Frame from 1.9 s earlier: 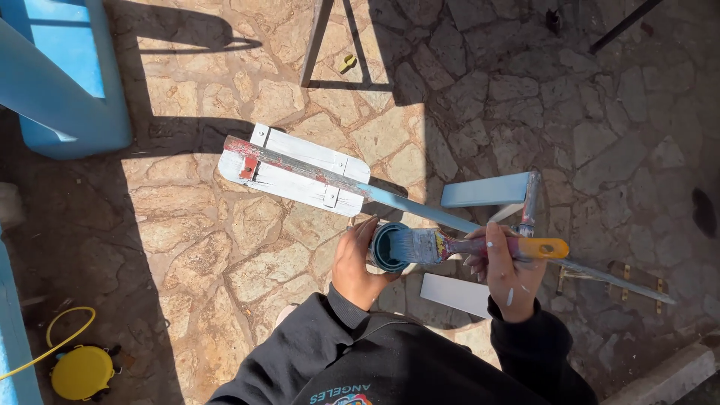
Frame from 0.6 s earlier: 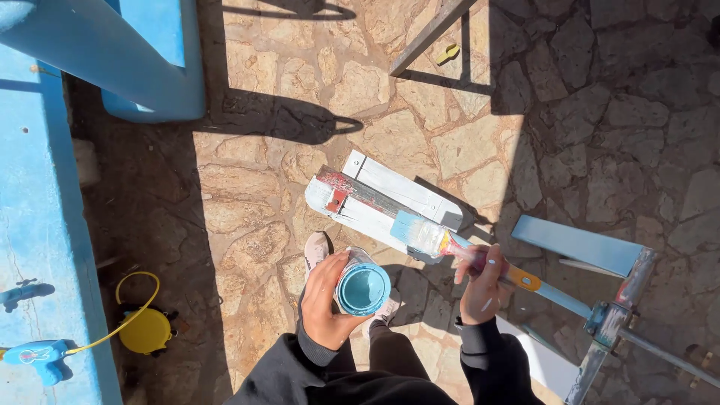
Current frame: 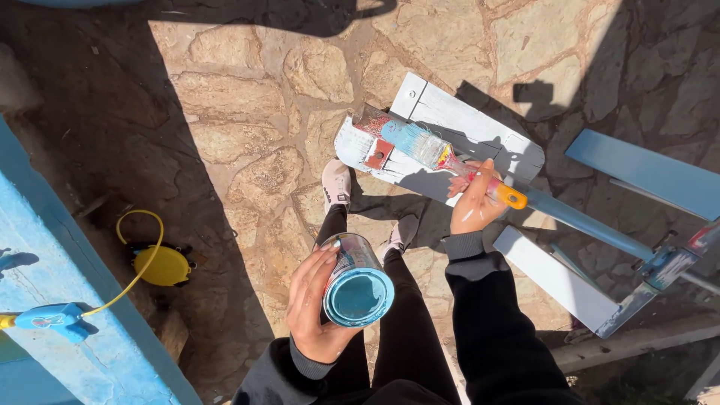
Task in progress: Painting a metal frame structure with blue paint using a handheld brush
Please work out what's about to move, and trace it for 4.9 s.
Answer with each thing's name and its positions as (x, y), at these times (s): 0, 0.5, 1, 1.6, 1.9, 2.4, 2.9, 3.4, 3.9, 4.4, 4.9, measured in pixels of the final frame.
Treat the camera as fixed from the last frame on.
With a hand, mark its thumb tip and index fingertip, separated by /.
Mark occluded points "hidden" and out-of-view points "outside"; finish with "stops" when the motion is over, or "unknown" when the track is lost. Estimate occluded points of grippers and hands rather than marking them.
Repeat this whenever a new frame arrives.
open can of blue paint: (354, 281) (347, 276) (355, 281) (340, 280) (354, 290) (329, 278) (329, 221) (301, 92) (292, 35) (289, 23) (287, 29)
paintbrush with red and yellow handle: (452, 162) (453, 160) (449, 151) (440, 129) (436, 116) (465, 81) (482, 76) (448, 86) (432, 84) (436, 81) (439, 90)
left hand: (375, 307)/(333, 262) (366, 299)/(325, 256) (376, 312)/(331, 262) (361, 313)/(319, 262) (365, 321)/(334, 269) (344, 301)/(307, 260) (365, 244)/(295, 203) (334, 124)/(270, 74) (312, 66)/(264, 15) (303, 44)/(265, 10) (300, 53)/(264, 13)
right hand: (490, 163)/(465, 172) (488, 157)/(465, 171) (477, 145)/(457, 155) (469, 111)/(444, 125) (472, 96)/(454, 116) (484, 55)/(475, 76) (503, 44)/(498, 74) (478, 49)/(459, 75) (461, 55)/(446, 80) stops

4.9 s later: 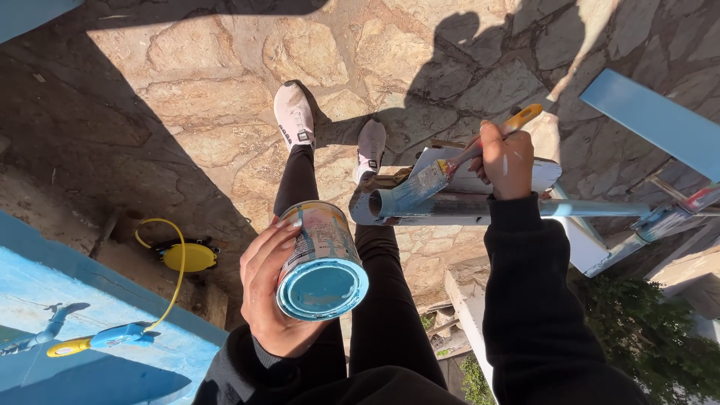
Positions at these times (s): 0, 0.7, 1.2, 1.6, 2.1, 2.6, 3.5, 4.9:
open can of blue paint: (318, 262) (322, 271) (326, 269) (332, 268) (349, 270) (359, 275) (385, 278) (408, 285)
paintbrush with red and yellow handle: (459, 161) (474, 172) (487, 162) (498, 164) (482, 163) (498, 167) (548, 186) (506, 174)
left hand: (338, 294)/(290, 247) (342, 294)/(295, 254) (342, 299)/(297, 256) (346, 295)/(302, 254) (361, 298)/(318, 256) (374, 308)/(333, 260) (397, 309)/(360, 263) (420, 315)/(385, 270)
right hand: (480, 122)/(470, 153) (499, 139)/(483, 163) (508, 132)/(491, 157) (518, 136)/(503, 160) (508, 133)/(493, 156) (518, 137)/(502, 159) (572, 178)/(563, 188) (523, 148)/(508, 169)

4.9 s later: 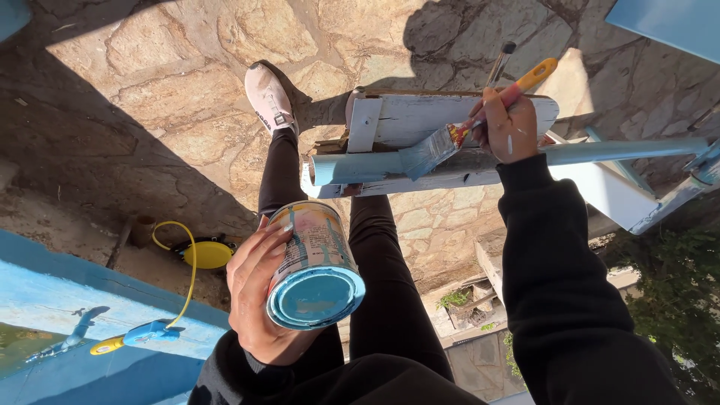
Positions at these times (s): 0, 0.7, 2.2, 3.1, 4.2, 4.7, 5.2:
open can of blue paint: (313, 266) (335, 264) (436, 270) (502, 300) (406, 277) (407, 269) (421, 273)
paintbrush with red and yellow handle: (475, 119) (482, 110) (602, 390) (592, 371) (575, 147) (567, 128) (614, 141)
left hand: (332, 299)/(279, 250) (352, 296)/(302, 251) (470, 290)/(413, 241) (518, 332)/(492, 274) (441, 289)/(389, 262) (423, 297)/(381, 254) (439, 300)/(397, 256)
right hand: (490, 83)/(477, 113) (501, 79)/(487, 107) outside (631, 386)/(613, 361) (621, 120)/(582, 136) (586, 97)/(564, 116) (641, 115)/(622, 134)

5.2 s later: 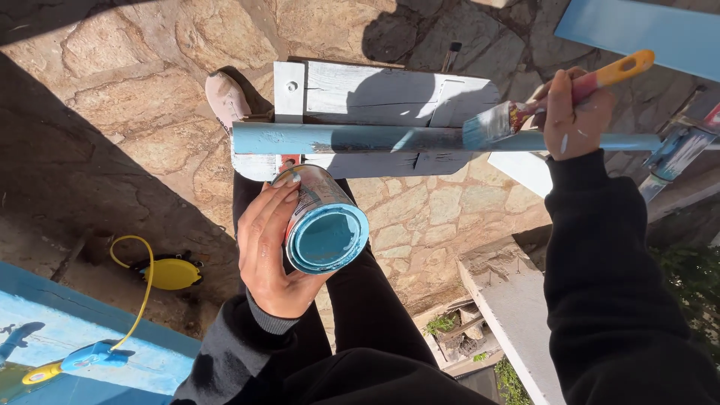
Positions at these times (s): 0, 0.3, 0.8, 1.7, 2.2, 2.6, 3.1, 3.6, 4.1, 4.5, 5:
open can of blue paint: (322, 220) (348, 214) (395, 207) (414, 202) (373, 196) (331, 197) (351, 211) (325, 212) (250, 206) (283, 206) (330, 220)
paintbrush with red and yellow handle: (540, 106) (539, 314) (486, 303) (541, 188) (535, 166) (490, 125) (469, 122) (500, 120) (414, 109) (446, 108) (529, 119)
left hand: (343, 252)/(293, 200) (379, 242)/(322, 182) (374, 223)/(390, 182) (425, 234)/(400, 168) (390, 231)/(350, 167) (358, 233)/(302, 174) (378, 246)/(316, 188) (356, 258)/(284, 195) (294, 240)/(199, 186) (317, 253)/(240, 184) (346, 263)/(294, 201)
right hand: (559, 75)/(547, 99) (642, 370)/(612, 316) (534, 343)/(512, 310) (564, 158)/(566, 183) (561, 136)/(552, 163) (521, 103)/(504, 122) (488, 96)/(476, 117) (502, 99)/(496, 118) (425, 84)/(424, 106) (484, 102)/(470, 107) (527, 101)/(532, 123)

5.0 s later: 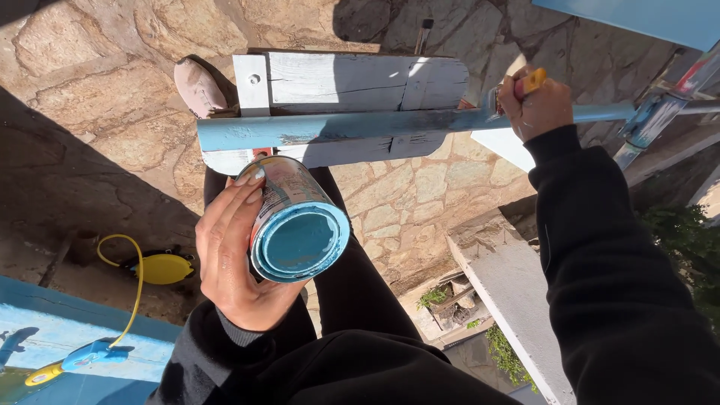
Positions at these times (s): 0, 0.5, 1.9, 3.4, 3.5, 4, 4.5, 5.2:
open can of blue paint: (294, 219) (303, 231) (323, 244) (368, 287) (368, 288) (329, 299) (350, 377) outside
paintbrush with red and yellow handle: (503, 98) (448, 101) (454, 87) (383, 167) (453, 152) (336, 183) outside outside
left hand: (313, 261)/(256, 203) (319, 258)/(265, 212) (331, 279)/(296, 231) (379, 320)/(331, 270) (379, 318)/(334, 269) (305, 312)/(298, 267) (381, 386)/(313, 366) outside
right hand: (500, 80)/(506, 101) (444, 79)/(465, 104) (448, 71)/(467, 92) (402, 166)/(400, 169) (462, 151)/(458, 154) (355, 175)/(361, 175) outside outside

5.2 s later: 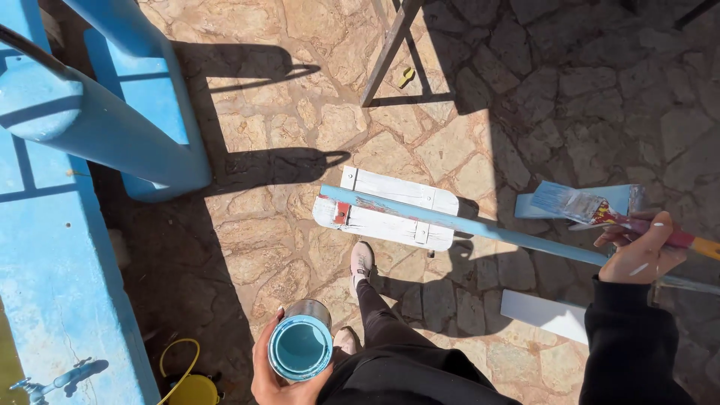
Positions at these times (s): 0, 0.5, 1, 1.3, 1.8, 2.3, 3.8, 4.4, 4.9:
open can of blue paint: (302, 341) outside outside outside outside outside outside outside outside
paintbrush with red and yellow handle: (619, 220) outside outside outside outside outside outside outside outside
left hand: (333, 349)/(276, 321) outside outside outside outside outside outside outside outside
right hand: (663, 221)/(654, 226) outside outside outside outside outside outside outside outside

